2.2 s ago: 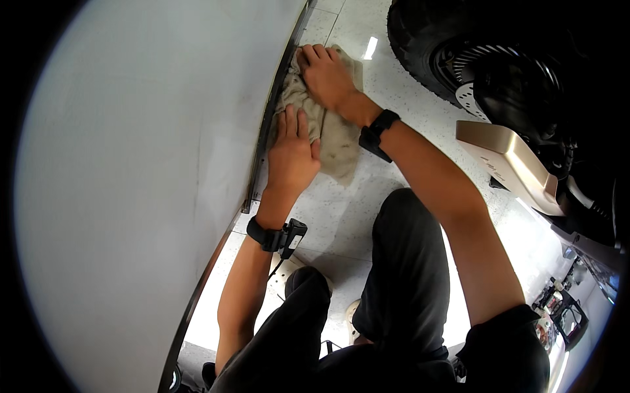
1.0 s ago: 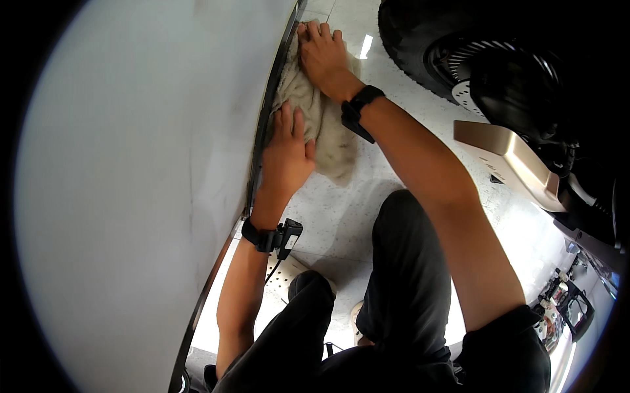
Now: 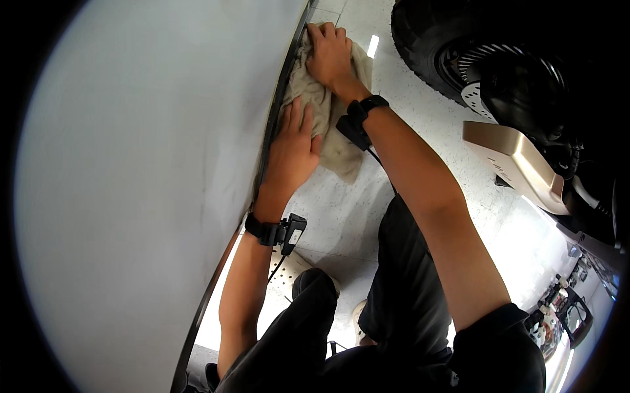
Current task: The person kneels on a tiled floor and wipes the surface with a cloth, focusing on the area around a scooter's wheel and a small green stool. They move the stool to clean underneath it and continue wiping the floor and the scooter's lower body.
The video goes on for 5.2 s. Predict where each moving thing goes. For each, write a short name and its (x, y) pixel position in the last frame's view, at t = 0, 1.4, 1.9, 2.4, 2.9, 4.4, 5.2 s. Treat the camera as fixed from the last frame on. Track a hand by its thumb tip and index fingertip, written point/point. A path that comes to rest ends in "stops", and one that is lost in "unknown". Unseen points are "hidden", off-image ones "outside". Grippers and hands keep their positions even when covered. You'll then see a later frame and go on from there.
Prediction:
beige cleaning cloth: (325, 104) (332, 100) (325, 105) (329, 92) (329, 95) (337, 149) (334, 171)
left hand: (318, 136)/(309, 107) (316, 139)/(313, 111) (319, 154)/(312, 126) (323, 134)/(312, 106) (324, 140)/(313, 111) (345, 227)/(344, 215) (305, 228)/(306, 218)
right hand: (312, 55)/(308, 30) (307, 55)/(303, 36) (306, 59)/(312, 31) (312, 43)/(310, 24) (311, 57)/(310, 29) (299, 185)/(272, 165) (284, 188)/(271, 170)

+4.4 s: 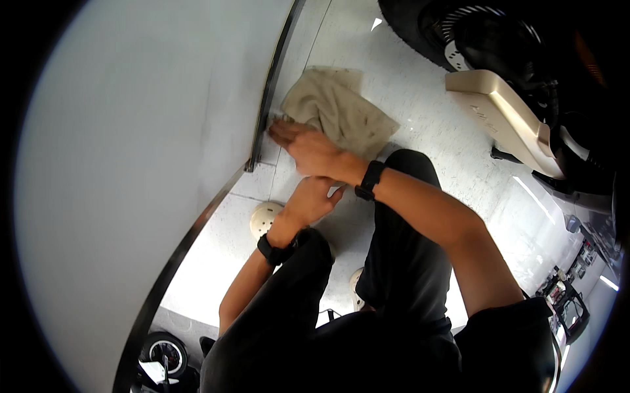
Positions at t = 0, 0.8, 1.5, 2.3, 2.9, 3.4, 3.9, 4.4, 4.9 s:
beige cleaning cloth: (337, 114) (333, 134) (331, 141) (329, 142) (319, 132) (326, 80) (324, 60) (331, 67) (339, 68)
left hand: (343, 189)/(343, 179) (304, 189)/(305, 180) (298, 196)/(299, 186) (289, 198)/(288, 186) (292, 181)/(284, 157) (310, 118)/(303, 89) (313, 105)/(307, 75) (335, 118)/(326, 93) (323, 112)/(318, 84)
right hand: (299, 149)/(273, 130) (285, 151)/(273, 134) (285, 149)/(276, 132) (281, 174)/(272, 161) (286, 94)/(290, 66) (302, 28)/(308, 8) (313, 8)/outside (317, 28)/(308, 6) (335, 4)/outside

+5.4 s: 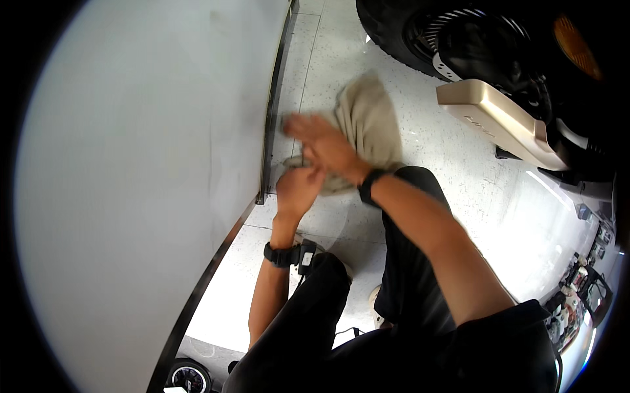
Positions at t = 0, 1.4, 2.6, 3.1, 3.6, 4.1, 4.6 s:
beige cleaning cloth: (354, 136) (334, 139) (351, 132) (357, 163) (352, 182) (321, 191) (315, 187)
left hand: (321, 172)/(317, 177) (305, 207)/(305, 179) (327, 193)/(326, 172) (316, 212)/(320, 193) (319, 212)/(319, 203) (274, 218)/(271, 213) (275, 225)/(273, 203)
right hand: (308, 138)/(289, 122) (292, 96)/(286, 73) (306, 89)/(304, 82) (328, 147)/(332, 125) (351, 156)/(357, 140) (292, 167)/(284, 149) (245, 174)/(242, 148)

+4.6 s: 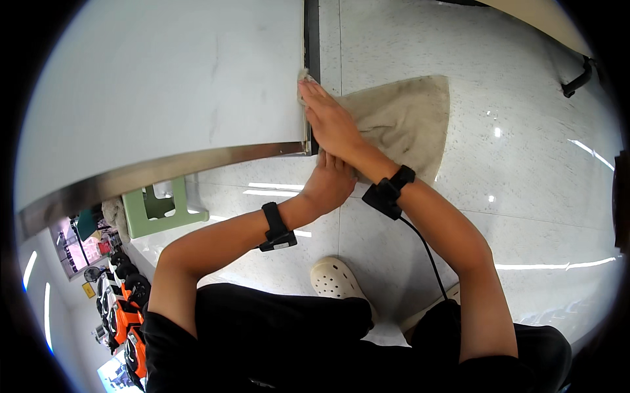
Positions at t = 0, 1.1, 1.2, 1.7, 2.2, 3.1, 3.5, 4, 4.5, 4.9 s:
beige cleaning cloth: (388, 126) (373, 85) (378, 96) (388, 152) (385, 166) (372, 182) (369, 178) (369, 180) (377, 175) (377, 175)
left hand: (351, 182)/(347, 156) (355, 151)/(358, 124) (364, 171)/(367, 143) (377, 240)/(382, 212) (355, 238)/(365, 226) (315, 221)/(320, 212) (311, 210)/(313, 200) (313, 210)/(319, 198) (320, 197)/(325, 170) (322, 203)/(327, 175)
right hand: (310, 108)/(303, 83) (315, 65)/(310, 44) (321, 85)/(311, 61) (341, 177)/(313, 167) (331, 177)/(318, 159) (336, 183)/(331, 168) (325, 171)/(325, 162) (328, 179)/(329, 170) (329, 157)/(329, 146) (329, 167)/(325, 163)

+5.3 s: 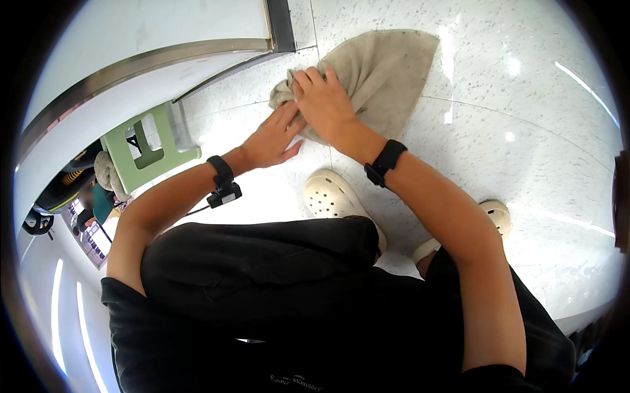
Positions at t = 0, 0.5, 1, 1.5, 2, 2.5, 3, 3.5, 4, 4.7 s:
beige cleaning cloth: (362, 85) (362, 85) (363, 86) (364, 86) (375, 71) (378, 66) (366, 42) (367, 47) outside outside
left hand: (298, 141)/(308, 115) (297, 129)/(305, 108) (297, 129)/(307, 105) (299, 129)/(307, 104) (320, 94)/(318, 62) (321, 107)/(324, 81) (324, 95)/(323, 59) (322, 91)/(325, 72) (367, 35)/(358, 3) (348, 26)/(348, 3)
right hand: (306, 99)/(302, 85) (315, 77)/(309, 62) (312, 70)/(303, 59) (316, 83)/(310, 72) (330, 46)/(328, 25) (301, 41)/(299, 25) (298, 11)/(296, 7) (297, 39)/(294, 24) outside outside

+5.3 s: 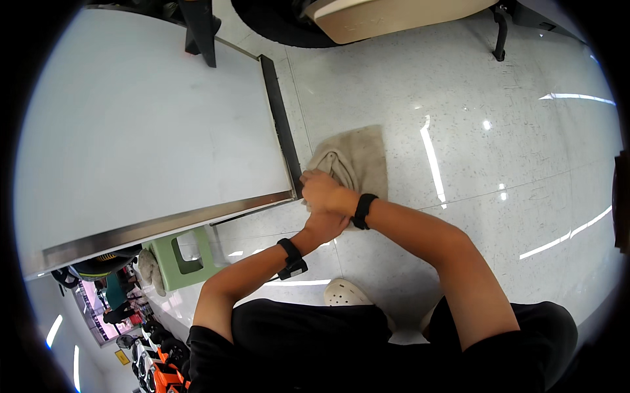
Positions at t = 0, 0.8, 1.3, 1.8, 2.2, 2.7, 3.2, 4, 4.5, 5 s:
beige cleaning cloth: (350, 169) (344, 115) (339, 109) (335, 110) (351, 138) (356, 169) (359, 168) (359, 165) (364, 164) (360, 169)
left hand: (351, 219)/(348, 203) (355, 140)/(339, 121) (357, 141)/(338, 121) (356, 143)/(345, 124) (353, 182)/(346, 162) (354, 223)/(346, 208) (357, 222)/(349, 197) (358, 213)/(357, 200) (357, 219)/(353, 194) (357, 227)/(356, 198)
right hand: (314, 202)/(314, 194) (295, 124)/(294, 117) (287, 94)/(286, 87) (283, 101)/(284, 102) (309, 156)/(311, 155) (320, 200)/(320, 196) (318, 189)/(317, 178) (320, 188)/(319, 184) (320, 174)/(316, 161) (318, 191)/(317, 183)

